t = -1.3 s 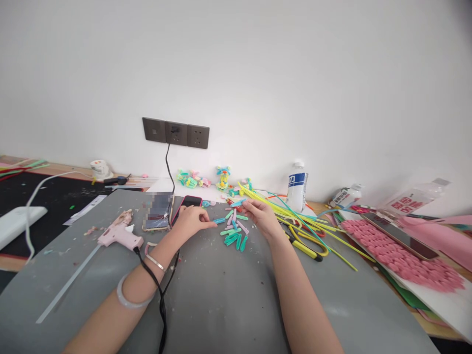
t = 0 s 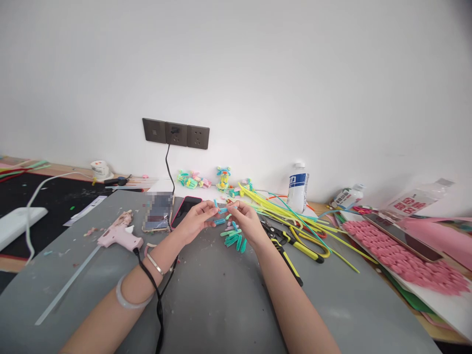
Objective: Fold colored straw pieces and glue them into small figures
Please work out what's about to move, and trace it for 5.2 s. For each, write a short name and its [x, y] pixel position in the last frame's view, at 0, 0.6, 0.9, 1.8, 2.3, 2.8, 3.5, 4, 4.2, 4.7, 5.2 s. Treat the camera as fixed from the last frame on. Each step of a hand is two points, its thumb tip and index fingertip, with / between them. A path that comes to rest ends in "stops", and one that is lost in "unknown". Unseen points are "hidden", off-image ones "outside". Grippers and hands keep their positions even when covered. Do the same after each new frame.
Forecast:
blue folded straw piece: [221, 206] [220, 207] [221, 208] [220, 211] [219, 208] [224, 210] [229, 213] [227, 214] [225, 216] [221, 213] [218, 209]
left hand: [221, 209]/[214, 213] [221, 211]/[218, 212] [223, 213]/[221, 213] [224, 218]/[225, 214] [223, 213]/[218, 214] [223, 218]/[222, 216] [225, 223]/[221, 224] [221, 217]/[222, 217] [221, 217]/[223, 218] [221, 213]/[220, 212] [221, 213]/[220, 215]
right hand: [227, 206]/[230, 212] [224, 211]/[230, 217] [224, 211]/[230, 216] [226, 210]/[232, 214] [223, 212]/[232, 215] [221, 214]/[229, 214] [222, 219]/[224, 218] [223, 211]/[227, 217] [227, 208]/[229, 215] [224, 218]/[224, 219] [222, 214]/[224, 220]

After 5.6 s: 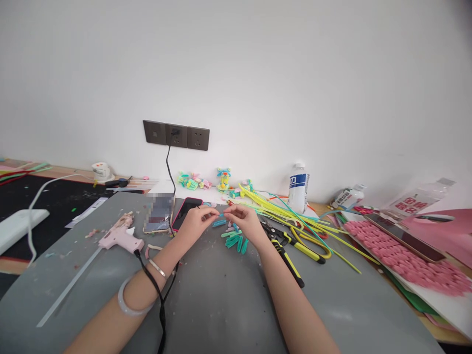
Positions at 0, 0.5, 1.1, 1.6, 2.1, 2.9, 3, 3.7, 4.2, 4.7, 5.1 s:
blue folded straw piece: [221, 214] [221, 216] [222, 218] [221, 220] [221, 220] [220, 221] stops
left hand: [218, 216]/[222, 218] [218, 216]/[221, 216] [214, 218]/[216, 221] [212, 220]/[214, 223] [211, 221]/[213, 226] [210, 222]/[212, 226] [210, 222]/[212, 226] [210, 222]/[213, 226] [211, 222]/[214, 226] [215, 228]/[218, 222] [213, 226]/[217, 223]

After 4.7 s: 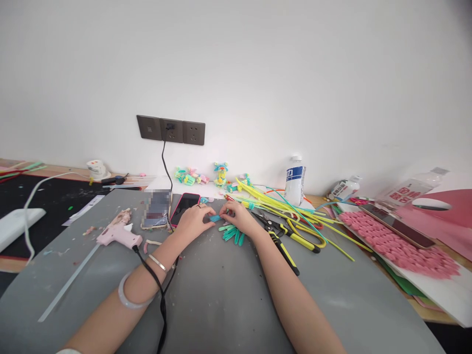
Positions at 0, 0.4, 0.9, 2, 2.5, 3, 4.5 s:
blue folded straw piece: [215, 217] [216, 218] [216, 218] [219, 219] [218, 212] [221, 209] [224, 214]
blue folded straw piece: [215, 219] [216, 219] [216, 220] [219, 221] [218, 213] [222, 211] [224, 217]
left hand: [212, 223]/[215, 217] [211, 220]/[214, 218] [211, 218]/[214, 220] [213, 222]/[213, 222] [214, 215]/[213, 210] [221, 213]/[223, 210] [226, 224]/[230, 223]

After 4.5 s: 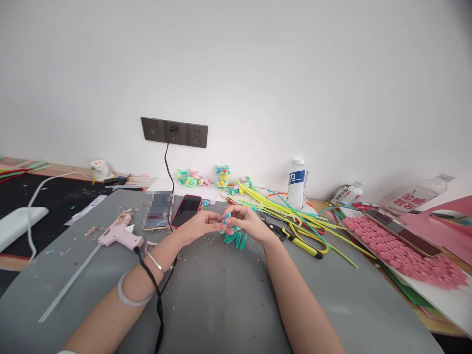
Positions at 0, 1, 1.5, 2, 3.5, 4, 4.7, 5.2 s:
blue folded straw piece: [226, 217] [224, 213] [218, 206] stops
blue folded straw piece: [226, 220] [223, 216] [219, 208] stops
left hand: [228, 227]/[232, 226] [228, 219]/[235, 222] [223, 211]/[229, 210] [221, 209]/[228, 209] [224, 212]/[224, 213] [222, 210]/[222, 219] [220, 209]/[220, 207] [220, 209]/[218, 208]
right hand: [225, 221]/[225, 220] [228, 213]/[226, 207] [232, 204]/[238, 209] [235, 199]/[235, 205] [235, 198]/[232, 206] [225, 209]/[222, 205] [224, 210]/[224, 208] [224, 210]/[224, 209]

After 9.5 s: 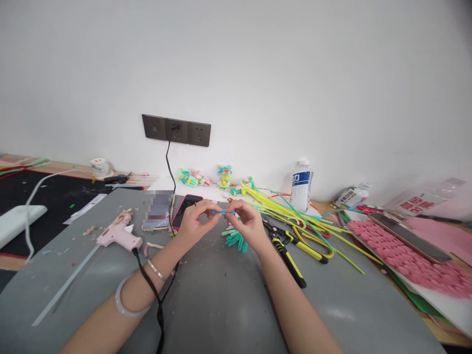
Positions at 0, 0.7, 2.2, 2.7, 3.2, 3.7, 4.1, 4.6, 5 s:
blue folded straw piece: [223, 212] [226, 210] [223, 205] [218, 205] [213, 197] [215, 197] [215, 204] stops
blue folded straw piece: [223, 213] [226, 212] [223, 206] [218, 206] [213, 199] [215, 200] [215, 205] stops
pink hot glue gun: [119, 232] [119, 232] [119, 232] [112, 234] [97, 209] [252, 209] [245, 220] stops
left hand: [219, 214]/[221, 213] [217, 208]/[218, 208] [217, 209]/[214, 207] [214, 208]/[212, 206] [209, 203]/[207, 202] [210, 202]/[208, 201] [212, 207]/[212, 204] stops
right hand: [226, 213]/[227, 214] [225, 218]/[224, 203] [250, 197]/[243, 204] [124, 244]/[129, 226] [105, 232]/[113, 208] [252, 213]/[236, 215] [247, 222]/[232, 227] stops

